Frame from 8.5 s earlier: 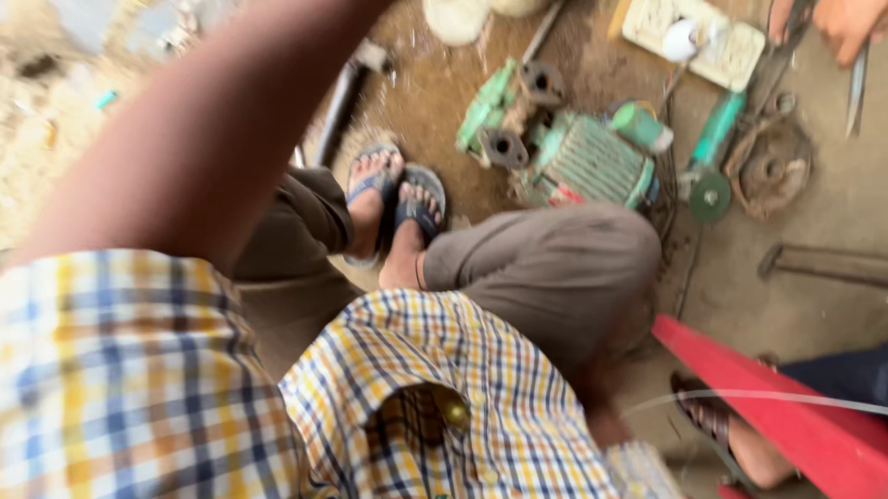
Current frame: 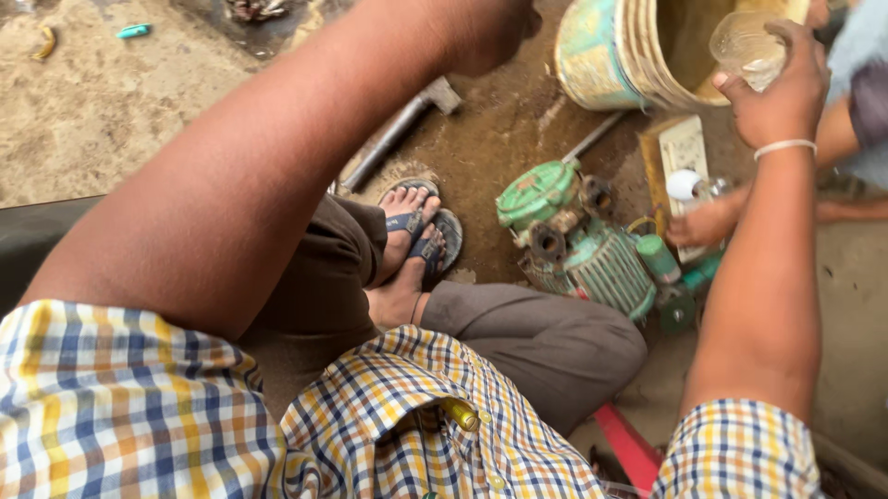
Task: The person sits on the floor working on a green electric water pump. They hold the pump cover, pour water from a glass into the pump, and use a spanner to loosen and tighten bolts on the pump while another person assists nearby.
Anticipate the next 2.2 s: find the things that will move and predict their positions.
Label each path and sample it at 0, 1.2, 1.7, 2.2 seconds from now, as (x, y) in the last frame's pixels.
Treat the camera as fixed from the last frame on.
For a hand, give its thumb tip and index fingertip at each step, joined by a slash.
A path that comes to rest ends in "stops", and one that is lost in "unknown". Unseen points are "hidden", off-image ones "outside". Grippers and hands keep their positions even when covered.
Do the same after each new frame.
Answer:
clear drinking glass: (749, 50) (681, 176) (641, 205) (633, 200)
right hand: (715, 93)/(763, 43) (671, 185)/(699, 150) (629, 223)/(652, 187) (630, 219)/(647, 183)

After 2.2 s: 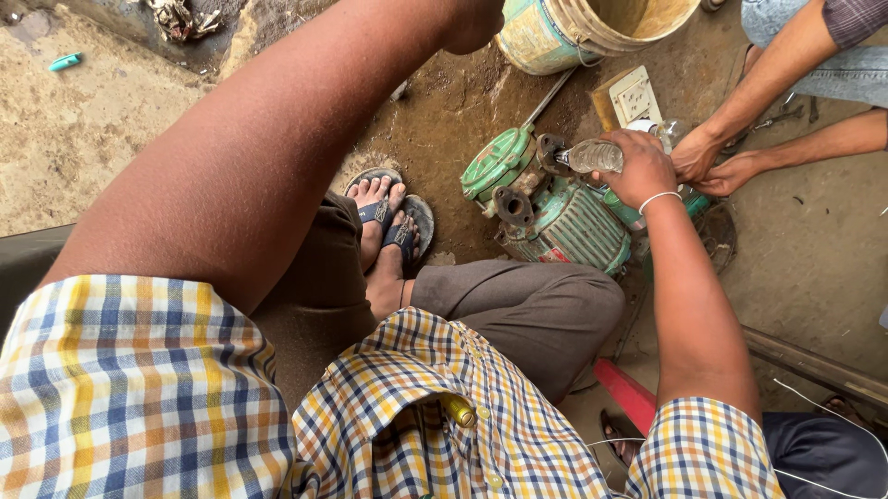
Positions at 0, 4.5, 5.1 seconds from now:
clear drinking glass: (595, 157) (640, 101) outside
left hand: (475, 18)/(461, 20) (479, 23)/outside (479, 19)/(484, 6)
right hand: (595, 176)/(605, 138) (624, 122)/(652, 75) (589, 1)/outside

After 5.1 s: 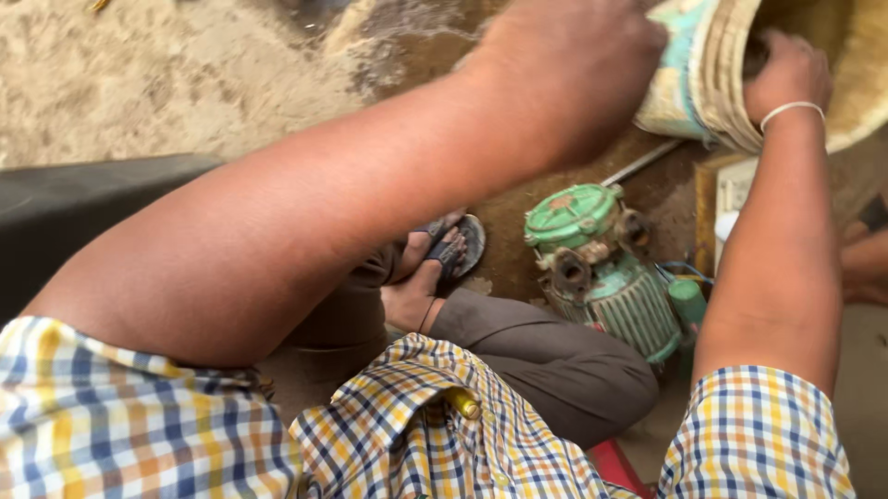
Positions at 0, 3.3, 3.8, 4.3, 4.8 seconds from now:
clear drinking glass: (755, 58) (674, 234) (675, 235) (548, 394) (466, 497)
right hand: (737, 66)/(756, 32) (682, 256)/(699, 208) (686, 258)/(703, 204) unknown

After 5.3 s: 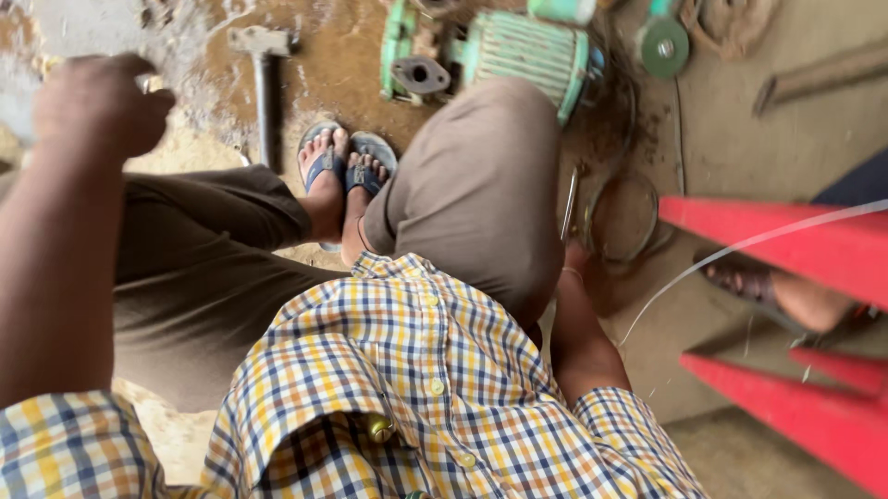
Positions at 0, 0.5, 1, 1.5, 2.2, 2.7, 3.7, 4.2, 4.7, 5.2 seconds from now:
long silver ring spanner: (569, 208) (677, 106) (462, 85) outside outside (323, 13) (321, 33) (325, 33) (303, 6) (301, 22)
left hand: (173, 96)/(153, 68) (408, 128)/(411, 100) (470, 115)/(470, 105) outside outside (334, 30)/(329, 11) (344, 50)/(325, 36) (347, 46)/(331, 27) (326, 25)/(302, 10) (320, 35)/(298, 23)
right hand: (561, 237)/(566, 234) (616, 187)/(611, 184) (457, 166)/(456, 169) outside (425, 24)/outside (446, 17)/outside (426, 17)/outside (439, 16)/outside (422, 10)/outside (432, 10)/outside

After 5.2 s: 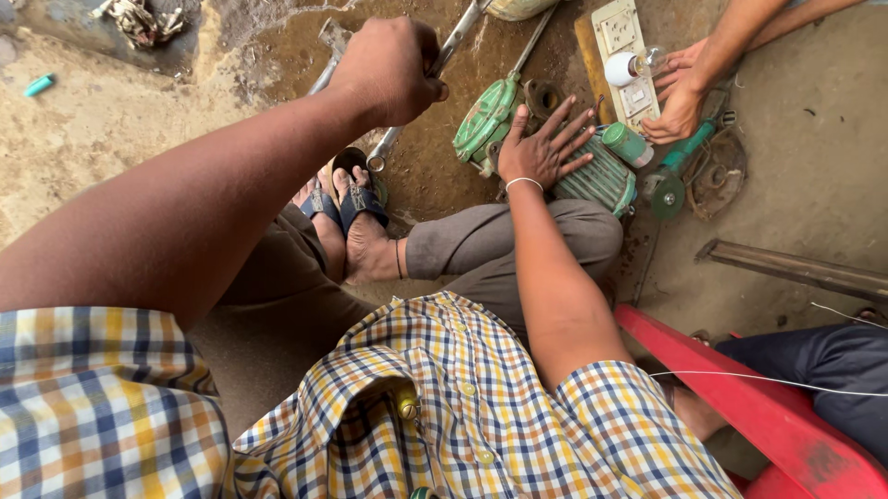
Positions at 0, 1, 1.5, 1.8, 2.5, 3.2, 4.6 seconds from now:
long silver ring spanner: (431, 75) (428, 76) (426, 80) (427, 80) (430, 82) (428, 80) (403, 85)
left hand: (442, 92)/(424, 70) (437, 96)/(420, 73) (437, 98)/(421, 78) (439, 97)/(425, 77) (439, 99)/(425, 77) (436, 97)/(422, 75) (388, 117)/(388, 109)
right hand: (524, 98)/(583, 88) (518, 98)/(574, 84) (518, 99)/(574, 85) (520, 100)/(576, 85) (526, 99)/(580, 86) (520, 101)/(570, 83) (527, 94)/(576, 71)

